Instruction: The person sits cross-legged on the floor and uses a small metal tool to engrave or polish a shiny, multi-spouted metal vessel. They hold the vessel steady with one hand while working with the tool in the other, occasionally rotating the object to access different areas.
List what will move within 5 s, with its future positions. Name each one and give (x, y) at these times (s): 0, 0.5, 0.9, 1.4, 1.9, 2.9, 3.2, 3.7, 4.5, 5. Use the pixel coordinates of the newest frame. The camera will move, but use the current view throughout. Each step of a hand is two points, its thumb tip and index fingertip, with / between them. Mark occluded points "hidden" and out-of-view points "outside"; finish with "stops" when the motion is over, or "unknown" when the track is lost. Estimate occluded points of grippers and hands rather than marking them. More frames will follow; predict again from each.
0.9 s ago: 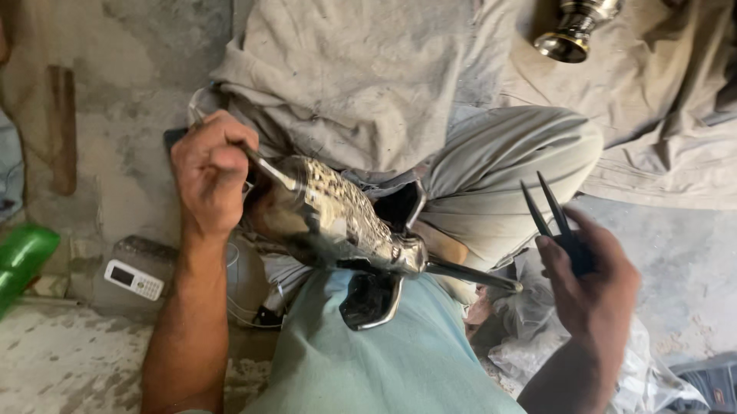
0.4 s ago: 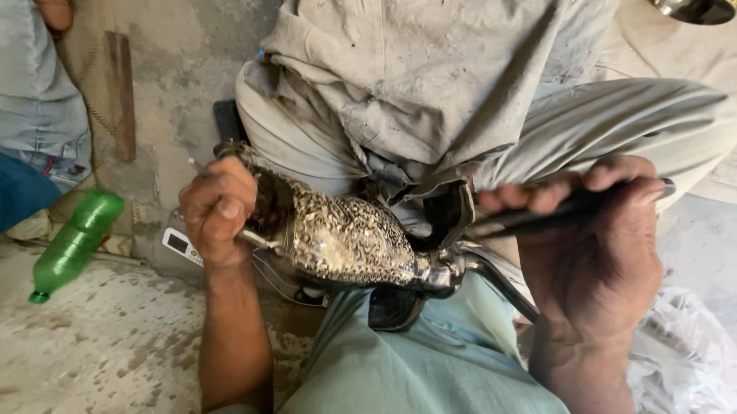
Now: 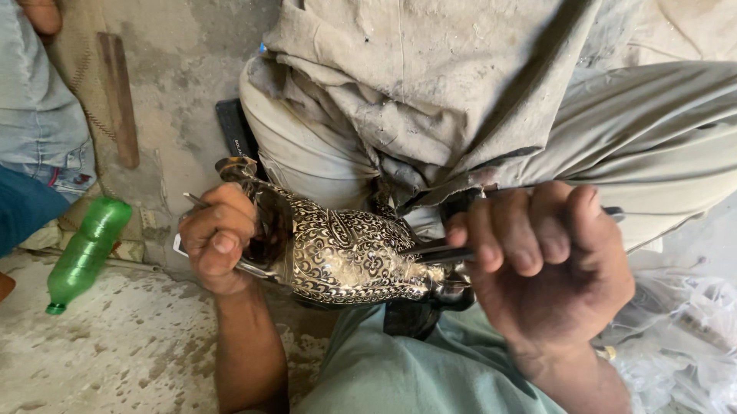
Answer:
engraved shiny metal animal-shaped vessel: (340, 253) (333, 255) (335, 254) (332, 252) (334, 251) (332, 252) (332, 253) (331, 256) (442, 230) (554, 178)
dark metal divider compass: (507, 236) (454, 229) (450, 230) (438, 238) (436, 225) (439, 229) (438, 228) (434, 225) outside (714, 304)
left hand: (234, 240)/(250, 236) (231, 239)/(249, 240) (233, 238)/(251, 238) (233, 235)/(251, 234) (233, 235)/(251, 233) (231, 233)/(251, 235) (231, 233)/(248, 237) (229, 237)/(247, 237) (447, 150)/(402, 128) (731, 14)/(606, 8)
right hand: (603, 189)/(559, 259) (512, 192)/(494, 259) (507, 197)/(492, 258) (470, 225)/(461, 266) (468, 200)/(464, 249) (471, 211)/(471, 255) (469, 212)/(471, 253) (460, 201)/(461, 248) outside (733, 325)/(717, 297)

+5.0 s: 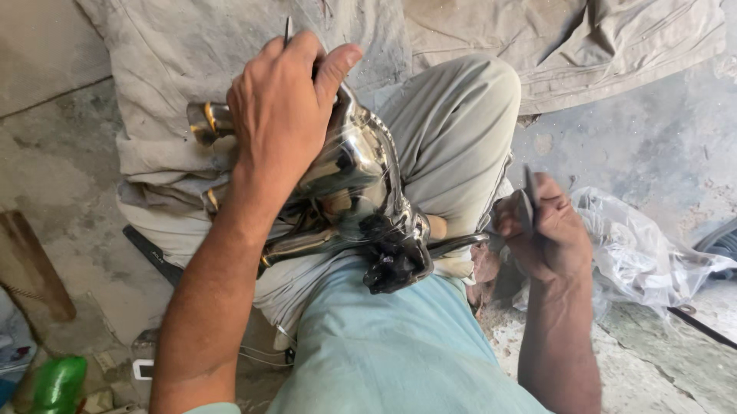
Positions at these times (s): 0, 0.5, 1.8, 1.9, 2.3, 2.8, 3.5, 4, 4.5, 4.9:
engraved shiny metal animal-shaped vessel: (351, 173) (322, 184) (304, 182) (304, 183) (306, 176) stops
dark metal divider compass: (527, 207) (449, 179) (383, 186) (389, 188) (374, 187) (405, 190) (420, 190) (400, 185) stops
left hand: (365, 41)/(315, 59) (301, 121)/(277, 115) (360, 187)/(300, 146) (364, 187)/(297, 138) (345, 209)/(269, 143) (351, 211)/(271, 144) (356, 188)/(280, 137) (358, 184)/(279, 136) stops
right hand: (543, 216)/(529, 201) (435, 204)/(432, 156) (394, 212)/(378, 171) (400, 218)/(381, 171) (411, 231)/(375, 185) (421, 201)/(386, 187) (439, 216)/(410, 165) (422, 209)/(386, 167) (424, 210)/(380, 169) (425, 208)/(376, 167)

